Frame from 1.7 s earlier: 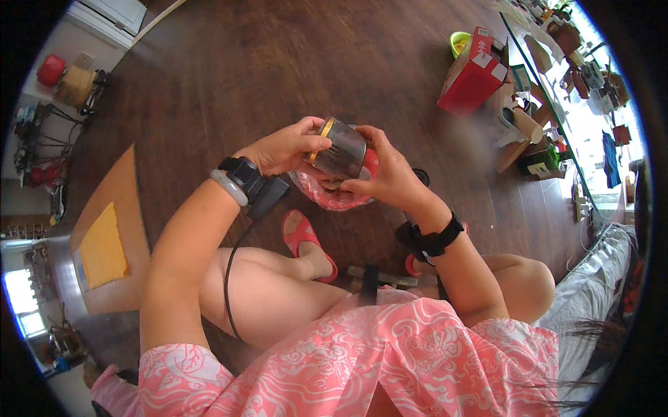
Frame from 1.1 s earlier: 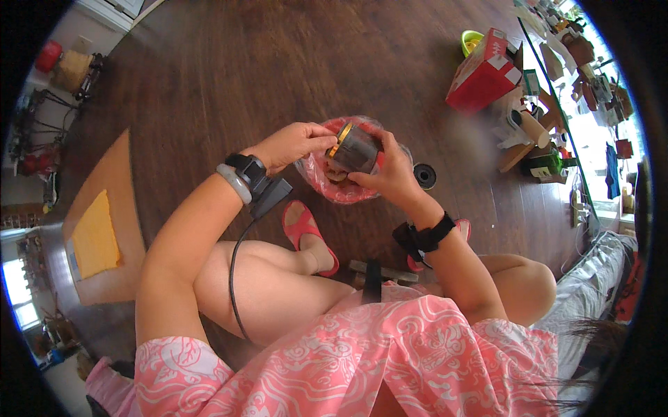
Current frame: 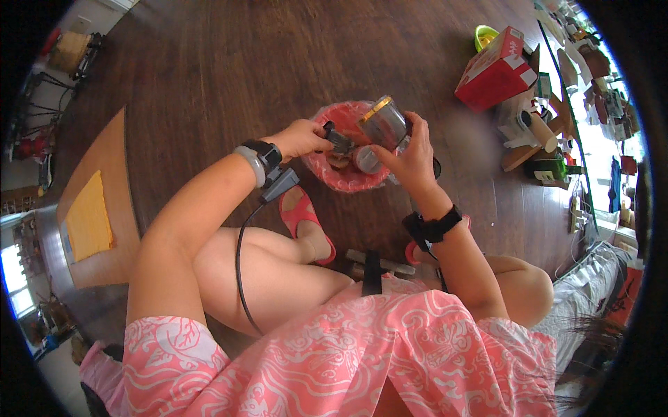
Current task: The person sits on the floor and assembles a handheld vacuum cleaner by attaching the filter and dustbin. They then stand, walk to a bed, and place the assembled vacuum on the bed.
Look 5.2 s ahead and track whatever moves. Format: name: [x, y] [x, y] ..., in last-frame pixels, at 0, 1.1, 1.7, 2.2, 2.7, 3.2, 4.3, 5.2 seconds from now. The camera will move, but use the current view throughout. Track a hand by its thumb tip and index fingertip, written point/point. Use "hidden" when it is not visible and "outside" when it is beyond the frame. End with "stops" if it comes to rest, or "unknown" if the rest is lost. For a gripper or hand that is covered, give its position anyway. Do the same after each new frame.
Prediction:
clear dust cup with gold rim: [384, 123] [400, 123] [382, 135] [392, 128] [376, 135] [382, 128] [377, 134] [380, 128]
left hand: [329, 148]/[328, 145] [330, 135]/[336, 136] [333, 131]/[341, 136] [334, 131]/[341, 134] [330, 129]/[338, 132] [327, 130]/[335, 134] [326, 133]/[332, 135] [326, 132]/[331, 139]
right hand: [375, 147]/[404, 113] [384, 135]/[413, 124] [372, 149]/[401, 134] [380, 140]/[404, 133] [367, 143]/[392, 134] [376, 139]/[399, 133] [371, 143]/[391, 135] [372, 151]/[399, 120]

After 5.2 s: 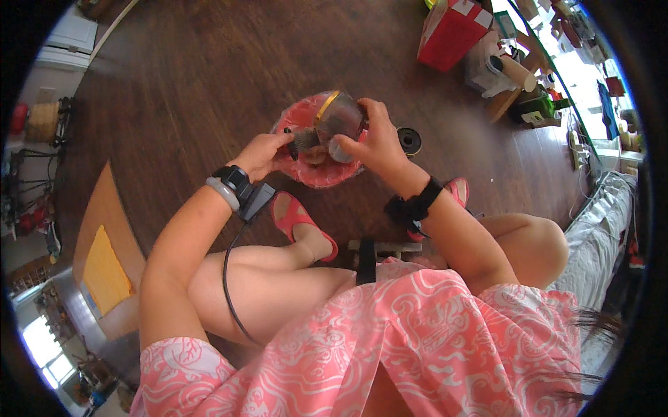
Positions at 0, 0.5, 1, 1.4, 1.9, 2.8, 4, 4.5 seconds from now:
clear dust cup with gold rim: [340, 116] [348, 122] [342, 127] [346, 122] [345, 117] [340, 131] [343, 123] [351, 115]
right hand: [338, 141]/[358, 103] [345, 132]/[365, 115] [338, 140]/[357, 126] [340, 135]/[359, 121] [340, 131]/[358, 118] [339, 136]/[355, 119] [341, 132]/[361, 112] [346, 130]/[366, 112]

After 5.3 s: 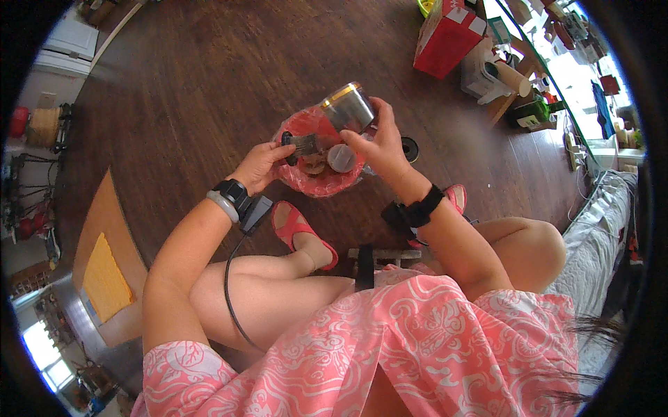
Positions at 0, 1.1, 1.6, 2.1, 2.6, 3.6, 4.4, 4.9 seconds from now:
clear dust cup with gold rim: [349, 108] [338, 125] [341, 124] [351, 118] [349, 118] [348, 138] [355, 124] [341, 132]
right hand: [342, 139]/[364, 104] [339, 152]/[351, 111] [342, 148]/[358, 111] [343, 144]/[361, 119] [348, 133]/[369, 118] [348, 148]/[356, 138] [345, 141]/[362, 125] [342, 145]/[360, 123]

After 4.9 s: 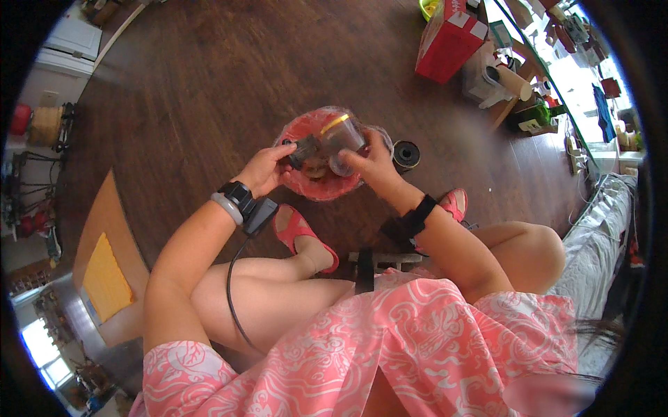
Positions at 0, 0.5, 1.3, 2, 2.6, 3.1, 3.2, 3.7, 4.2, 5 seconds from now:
clear dust cup with gold rim: [343, 136] [340, 142] [359, 118] [342, 133] [344, 130] [343, 130] [342, 127] [364, 122] stops
gray pleated vacuum filter: [302, 152] [301, 154] [298, 150] [300, 153] [304, 149] [302, 152] [302, 150] [295, 142] [273, 137] [302, 140]
left hand: [290, 146]/[298, 148] [291, 146]/[298, 151] [285, 139]/[297, 145] [287, 142]/[299, 147] [290, 139]/[302, 143] [290, 141]/[304, 144] [289, 141]/[303, 144] [278, 133]/[299, 133] [256, 120]/[279, 125] [291, 159]/[300, 139]
right hand: [344, 148]/[362, 127] [338, 158]/[353, 135] [350, 144]/[368, 122] [346, 146]/[359, 123] [347, 146]/[361, 120] [345, 144]/[359, 119] [347, 140]/[363, 118] [374, 128]/[375, 117] [376, 131]/[373, 116] [378, 134]/[375, 115]

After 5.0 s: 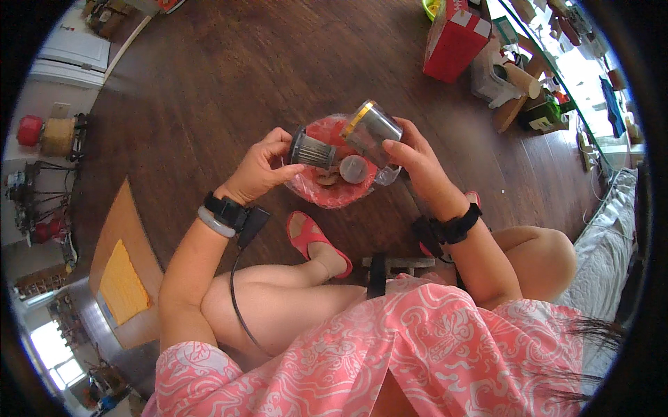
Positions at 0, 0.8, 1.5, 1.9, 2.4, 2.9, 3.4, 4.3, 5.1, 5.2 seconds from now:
clear dust cup with gold rim: [372, 131] [370, 145] [362, 161] [371, 156] [390, 157] [389, 155] [376, 155] [384, 157] [363, 120] [361, 120]
gray pleated vacuum filter: [311, 150] [313, 137] [333, 152] [347, 145] [370, 153] [366, 144] [349, 138] [358, 141] hidden hidden
left hand: [300, 169]/[308, 149] [304, 170]/[304, 142] [336, 208]/[346, 165] [338, 176]/[348, 150] [352, 181]/[358, 137] [351, 169]/[358, 132] [350, 159]/[353, 158] [355, 162]/[360, 160] [330, 107]/[332, 100] [335, 106]/[326, 90]
right hand: [385, 141]/[382, 122] [383, 178]/[385, 116] [374, 200]/[375, 132] [383, 184]/[376, 132] [413, 189]/[395, 130] [401, 190]/[396, 128] [389, 189]/[382, 128] [397, 192]/[391, 126] [379, 139]/[370, 100] [375, 133]/[365, 97]

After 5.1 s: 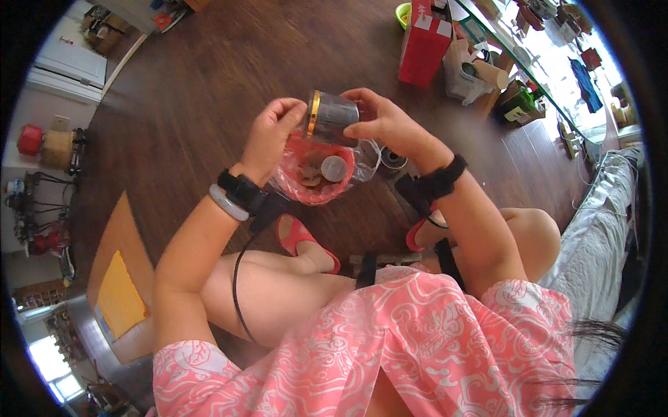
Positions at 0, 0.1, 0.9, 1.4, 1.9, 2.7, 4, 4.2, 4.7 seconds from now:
clear dust cup with gold rim: [332, 118] [330, 118] [271, 195] [325, 181] [418, 138] [297, 141] hidden hidden hidden
black cylindrical vacuum part with gold ring: [394, 157] [394, 157] [391, 168] [435, 165] [501, 153] [479, 161] [533, 288] [517, 311] [464, 364]
red trash bin with plastic liner: [313, 165] [313, 165] [313, 165] [313, 165] [450, 115] [457, 140] stops
left hand: [303, 108]/[306, 104] [305, 106]/[300, 95] [262, 186]/[273, 179] [324, 174]/[329, 167] [413, 134]/[406, 126] [288, 134]/[291, 136] [335, 394]/[321, 387] [351, 400]/[338, 394] [344, 315]/[333, 316]
right hand: [346, 132]/[339, 102] [342, 127]/[335, 99] [401, 181]/[381, 152] [445, 177]/[431, 153] [507, 163]/[497, 131] [477, 134]/[453, 118] [528, 288]/[528, 261] [513, 339]/[511, 323] [421, 273]/[424, 263]

